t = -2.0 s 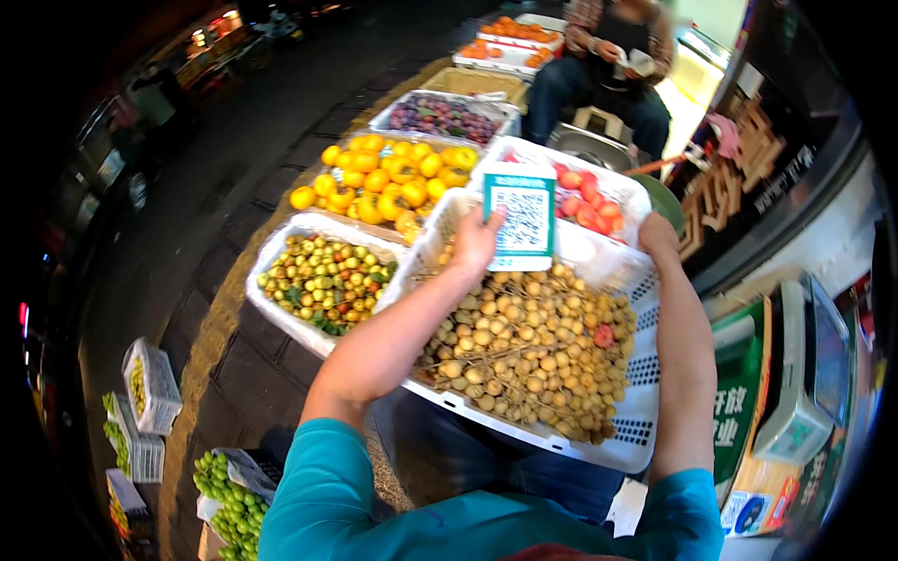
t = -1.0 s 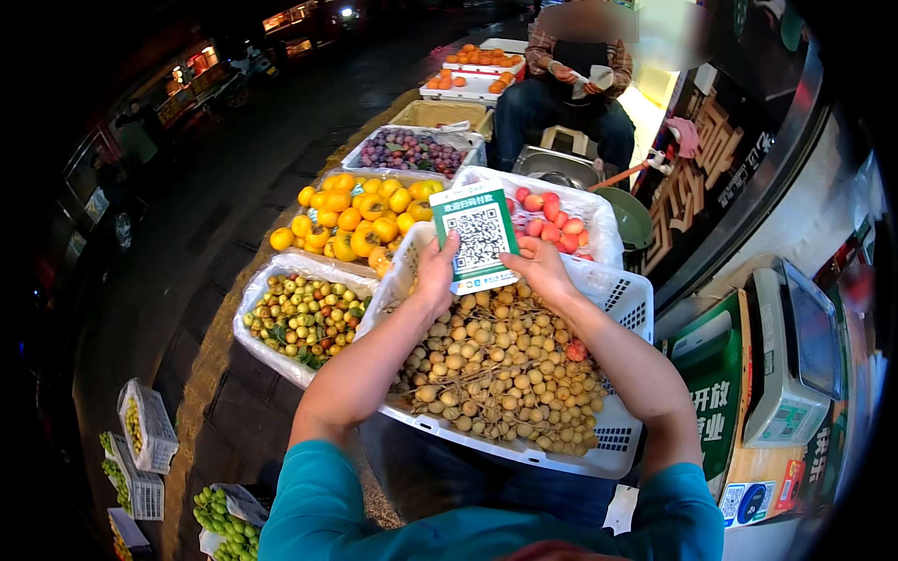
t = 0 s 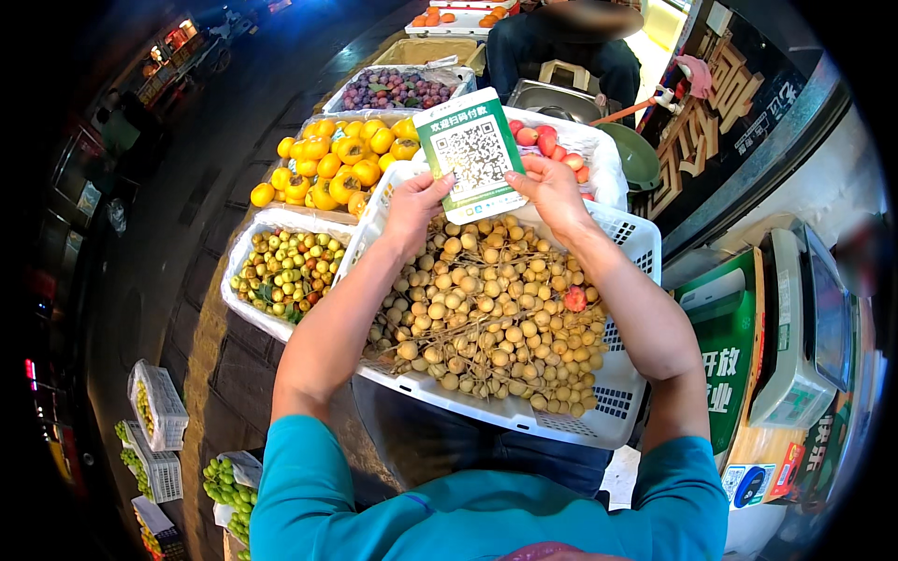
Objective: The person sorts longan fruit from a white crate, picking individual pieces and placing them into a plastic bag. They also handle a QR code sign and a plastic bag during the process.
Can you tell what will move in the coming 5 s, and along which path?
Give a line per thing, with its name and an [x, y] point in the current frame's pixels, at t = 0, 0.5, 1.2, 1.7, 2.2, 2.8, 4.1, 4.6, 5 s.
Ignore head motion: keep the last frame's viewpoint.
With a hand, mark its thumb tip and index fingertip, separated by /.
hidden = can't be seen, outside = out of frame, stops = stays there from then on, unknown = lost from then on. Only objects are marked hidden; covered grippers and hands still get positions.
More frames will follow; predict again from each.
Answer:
green and white QR code sign: [471, 156] [472, 156] [479, 161] [501, 156] [501, 181] [468, 157] [518, 139] [503, 148] [397, 123]
left hand: [449, 176]/[457, 177] [453, 178]/[461, 176] [458, 180]/[463, 178] [469, 191]/[474, 188] [465, 193]/[473, 195] [438, 170]/[445, 173] [481, 216]/[470, 160] [469, 199]/[453, 149] [387, 163]/[384, 155]
right hand: [505, 175]/[499, 165] [505, 175]/[501, 174] [508, 167]/[503, 163] [532, 145]/[516, 143] [559, 130]/[543, 149] [596, 190]/[615, 183] [496, 168]/[492, 168] [473, 186]/[471, 172] [477, 191]/[491, 150]

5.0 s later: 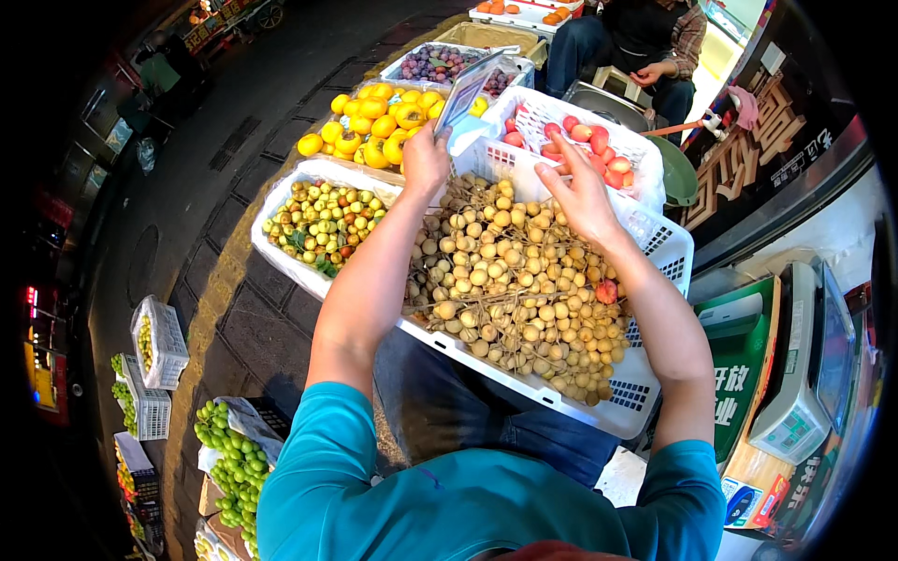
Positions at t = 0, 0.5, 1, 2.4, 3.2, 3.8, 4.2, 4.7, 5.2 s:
green and white QR code sign: [467, 95] [465, 111] stops
left hand: [452, 131]/[449, 123] [443, 147]/[439, 141] [443, 147]/[441, 135] [441, 142]/[433, 125] [525, 211]/[526, 195] [511, 195]/[509, 185] [523, 188]/[510, 190] [526, 192]/[522, 193] [523, 194]/[520, 189]
right hand: [540, 169]/[556, 136] [546, 180]/[551, 169] [546, 199]/[548, 190] [546, 209]/[549, 196] [549, 216]/[551, 202] [550, 214]/[554, 202] [549, 207]/[551, 193] [529, 215]/[528, 203] [535, 201]/[534, 191]

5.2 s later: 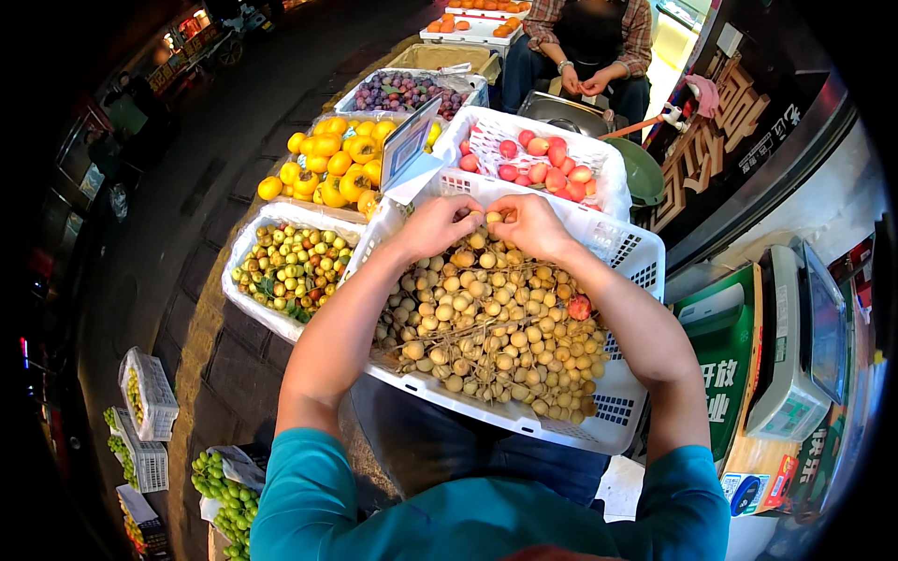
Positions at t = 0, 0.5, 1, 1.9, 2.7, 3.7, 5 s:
longan sprig with several fruits: hidden hidden hidden hidden [493, 252] [541, 235] [534, 221]
left hand: [479, 221]/[476, 216] [475, 223]/[469, 212] [479, 211]/[471, 214] [484, 225]/[485, 207] [485, 205]/[473, 225] [475, 204]/[484, 198] [499, 230]/[499, 221]
right hand: [493, 226]/[491, 216] [496, 214]/[500, 213] [495, 237]/[492, 221] [489, 225]/[490, 233] [497, 236]/[497, 234] [540, 204]/[539, 215] [542, 178]/[535, 181]

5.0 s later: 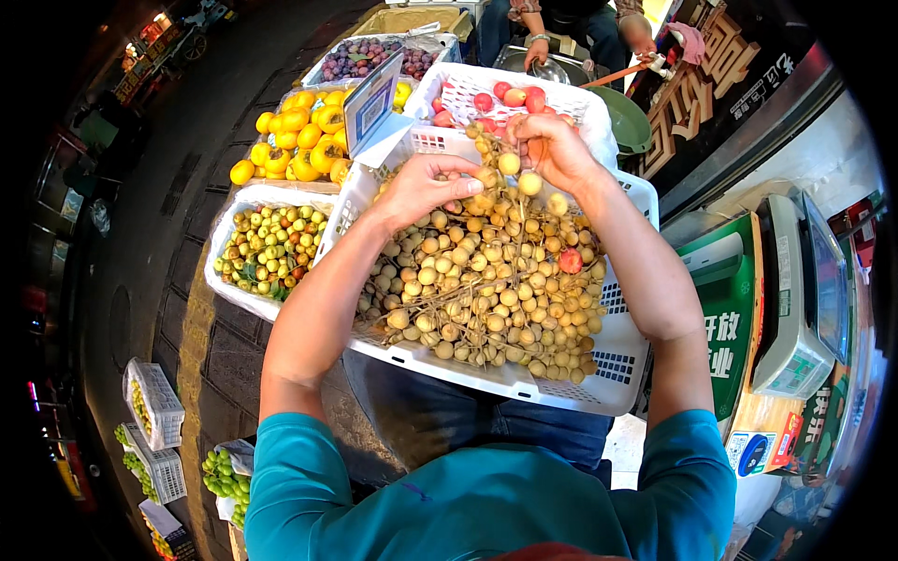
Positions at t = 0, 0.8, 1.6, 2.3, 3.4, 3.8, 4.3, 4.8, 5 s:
longan sprig with several fruits: [515, 171] [528, 187] [532, 208] hidden hidden hidden hidden hidden hidden
left hand: [477, 183]/[478, 175] [445, 145]/[441, 158] [449, 200]/[434, 191] [483, 154]/[474, 169] [475, 149]/[468, 152] [449, 145]/[446, 164] [452, 158]/[438, 165] stops
right hand: [520, 125]/[512, 129] [515, 144]/[506, 154] [505, 176]/[504, 187] [486, 164]/[482, 151] [509, 174]/[497, 160] [488, 171]/[474, 154] [464, 270]/[443, 258] [450, 244]/[439, 227] [433, 250]/[422, 226]

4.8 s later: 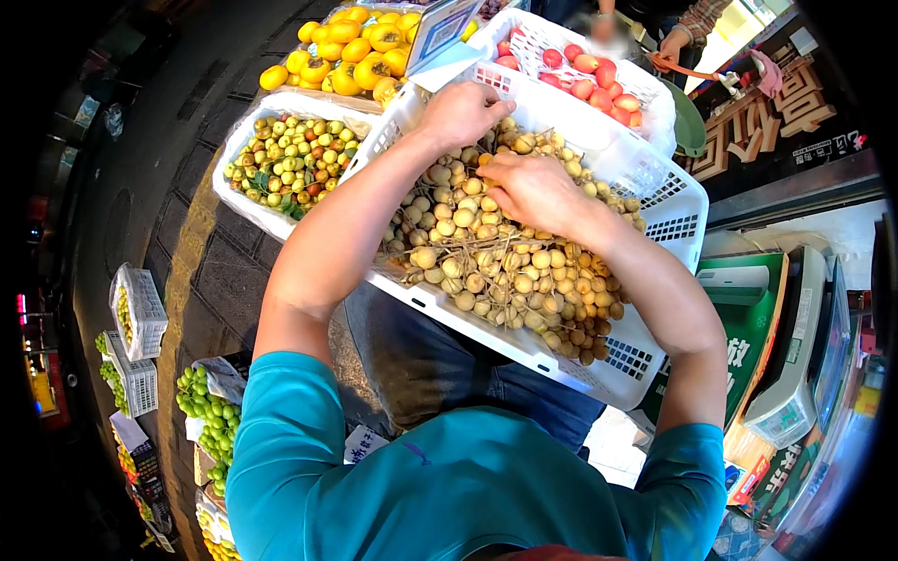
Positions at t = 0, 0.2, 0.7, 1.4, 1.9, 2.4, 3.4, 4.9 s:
single longan fruit: hidden hidden [497, 136] [543, 114] [569, 102] [566, 99] [599, 117] [565, 119]
left hand: [513, 106]/[496, 107] [515, 101]/[500, 105] [522, 95]/[516, 112] [526, 90]/[527, 104] [523, 92]/[524, 102] [531, 111]/[523, 123] [488, 190]/[479, 174] [542, 109]/[529, 127]
right hand: [494, 191]/[485, 170] [473, 193]/[466, 165] [518, 139]/[526, 136] [534, 121]/[537, 115] [580, 93]/[562, 86] [572, 91]/[558, 83] [578, 84]/[564, 91] [544, 118]/[539, 98]

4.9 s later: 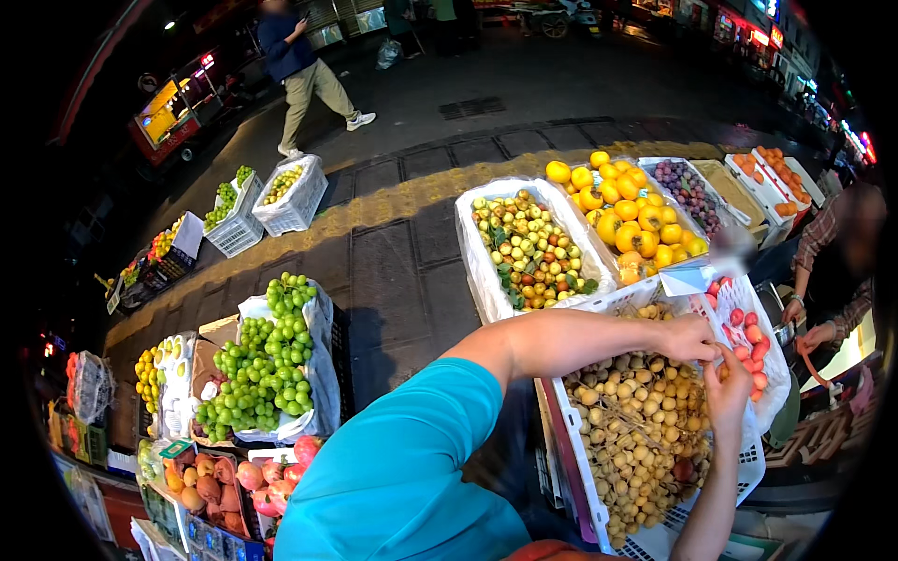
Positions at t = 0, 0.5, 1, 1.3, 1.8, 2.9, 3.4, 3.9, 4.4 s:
single longan fruit: [723, 370] [723, 371] [713, 359] [706, 352] [710, 356] [718, 353] [720, 363] [716, 368] [715, 370]
left hand: [716, 355]/[699, 361] [723, 353]/[697, 366] [714, 346]/[702, 345] [706, 360]/[707, 351] [706, 369]/[720, 351] [711, 350]/[712, 348] [716, 361]/[707, 369] [713, 368]/[701, 376] [711, 369]/[704, 367]
right hand: [712, 362]/[718, 346] [712, 362]/[716, 359] [728, 361]/[722, 354] [720, 358]/[714, 355] [717, 356]/[709, 360] [714, 361]/[719, 349] [716, 370]/[721, 361] [709, 377]/[722, 361] [710, 379]/[719, 365]

